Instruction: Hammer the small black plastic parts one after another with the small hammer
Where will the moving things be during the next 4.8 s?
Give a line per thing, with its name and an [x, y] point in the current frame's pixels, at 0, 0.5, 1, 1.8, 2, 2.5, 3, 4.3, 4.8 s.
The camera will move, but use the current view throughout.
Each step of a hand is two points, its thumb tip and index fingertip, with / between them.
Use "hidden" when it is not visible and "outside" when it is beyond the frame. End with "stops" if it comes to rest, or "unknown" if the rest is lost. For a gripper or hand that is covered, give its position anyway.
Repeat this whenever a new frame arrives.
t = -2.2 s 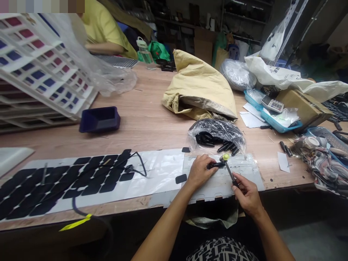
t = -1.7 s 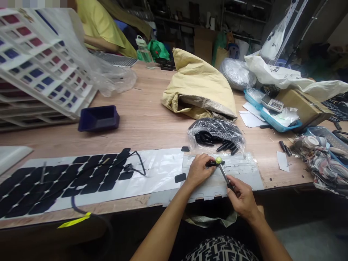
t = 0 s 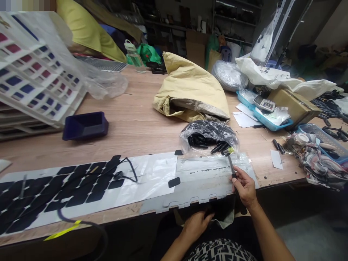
small hammer with yellow tip: [233, 171] [233, 172] [233, 171] [223, 181] [222, 181] [226, 179] [233, 171] [239, 171] [238, 170]
small black plastic part: hidden hidden [215, 152] [208, 166] [207, 166] [209, 166] [215, 167] hidden hidden
left hand: [211, 214]/[212, 209] [219, 163]/[220, 163] [213, 156]/[212, 154] [210, 168]/[209, 166] [209, 168]/[208, 166] [209, 168]/[208, 167] [211, 171]/[212, 169] [230, 181]/[231, 182] [223, 149]/[221, 149]
right hand: [234, 178]/[232, 167] [234, 178]/[232, 167] [234, 179]/[232, 168] [225, 191]/[222, 178] [224, 191]/[220, 177] [228, 189]/[225, 175] [234, 176]/[232, 166] [240, 178]/[240, 167] [239, 179]/[238, 167]

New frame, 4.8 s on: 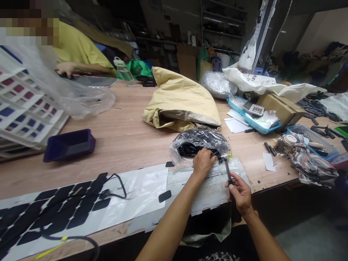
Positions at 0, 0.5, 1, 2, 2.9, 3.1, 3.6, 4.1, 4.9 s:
small hammer with yellow tip: [229, 176] [224, 180] [218, 188] [227, 175] [233, 173] [234, 172] [234, 173] [232, 172] [227, 175]
small black plastic part: [214, 153] [203, 175] [201, 175] [202, 175] hidden hidden hidden hidden hidden
small black plastic part: hidden hidden hidden hidden hidden hidden [222, 158] [204, 173] [205, 172]
left hand: [214, 156]/[213, 156] [203, 177]/[202, 173] [203, 177]/[202, 173] [203, 177]/[202, 175] [218, 232]/[219, 226] [219, 197]/[220, 196] [223, 161]/[222, 161] [202, 176]/[201, 171] [202, 175]/[202, 171]
right hand: [231, 184]/[229, 173] [226, 188]/[223, 176] [221, 198]/[217, 183] [227, 182]/[225, 170] [233, 178]/[232, 169] [234, 178]/[234, 168] [234, 178]/[233, 169] [232, 178]/[232, 168] [227, 182]/[225, 171]

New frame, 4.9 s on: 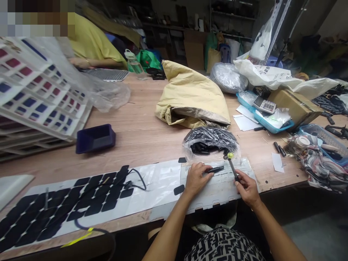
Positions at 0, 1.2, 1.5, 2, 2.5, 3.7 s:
small hammer with yellow tip: [235, 175] [229, 183] [236, 174] stops
small black plastic part: [215, 170] [212, 170] [214, 170] [222, 224] hidden hidden
left hand: [212, 172]/[212, 168] [211, 173]/[212, 169] [212, 172]/[212, 169] [222, 228]/[221, 227] [213, 215]/[213, 214] [213, 173]/[215, 169]
right hand: [236, 182]/[234, 171] [231, 190]/[228, 179] [237, 181]/[235, 170] stops

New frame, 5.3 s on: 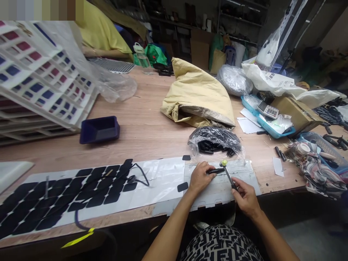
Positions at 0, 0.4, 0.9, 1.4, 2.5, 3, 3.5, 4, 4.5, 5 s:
small hammer with yellow tip: [232, 182] [238, 173] [238, 173] [239, 171] [236, 175] [228, 185] [228, 185] [234, 180] [239, 176] [239, 176]
small black plastic part: [216, 171] [225, 220] hidden hidden hidden hidden hidden hidden hidden hidden
small black plastic part: hidden hidden hidden hidden [218, 171] [216, 171] [216, 170] [217, 170] [222, 219] hidden
left hand: [214, 173]/[216, 169] [222, 220]/[222, 219] [221, 222]/[223, 220] [222, 149]/[222, 144] [217, 173]/[217, 169] [215, 173]/[216, 170] [215, 173]/[216, 170] [215, 173]/[216, 169] [219, 223]/[220, 220] [224, 216]/[223, 218]
right hand: [233, 189]/[231, 177] [238, 178]/[236, 170] [239, 179]/[237, 170] [240, 178]/[239, 170] [237, 183]/[235, 172] [231, 194]/[228, 181] [231, 194]/[227, 181] [236, 188]/[234, 177] [239, 182]/[238, 172] [239, 183]/[237, 173]

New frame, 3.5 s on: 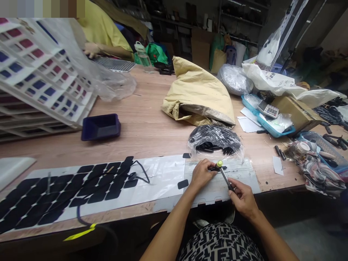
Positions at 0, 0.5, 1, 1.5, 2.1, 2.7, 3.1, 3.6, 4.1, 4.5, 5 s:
small hammer with yellow tip: [228, 183] [233, 178] [238, 174] [238, 174] [239, 174] [235, 177] [228, 182] [230, 182] [240, 175] stops
small black plastic part: [215, 168] [217, 168] [222, 216] hidden hidden hidden hidden hidden hidden hidden hidden
small black plastic part: hidden hidden hidden hidden [226, 150] [214, 169] [212, 169] [213, 169] [221, 197] hidden hidden
left hand: [215, 171]/[216, 168] [215, 171]/[216, 168] [219, 220]/[219, 217] [223, 214]/[222, 215] [226, 152]/[224, 151] [214, 170]/[215, 166] [214, 170]/[215, 167] [214, 171]/[215, 167] [222, 198]/[222, 199] [212, 217]/[213, 213] [226, 156]/[225, 155]
right hand: [230, 192]/[227, 179] [235, 186]/[233, 175] [239, 179]/[237, 170] [238, 181]/[237, 171] [241, 181]/[239, 171] [235, 184]/[234, 173] [231, 191]/[227, 179] [233, 190]/[230, 178] [241, 182]/[239, 172] stops

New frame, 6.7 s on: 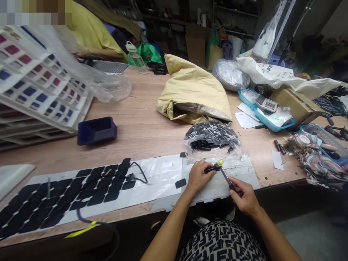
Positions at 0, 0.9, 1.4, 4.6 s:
small hammer with yellow tip: [229, 182] [236, 174] [239, 172] [238, 171]
small black plastic part: [212, 169] [213, 169] [218, 220] hidden
left hand: [214, 170]/[214, 167] [214, 170]/[214, 168] [218, 221]/[217, 221] unknown
right hand: [231, 191]/[228, 178] [238, 182]/[235, 171] [240, 178]/[238, 168] [240, 178]/[238, 168]

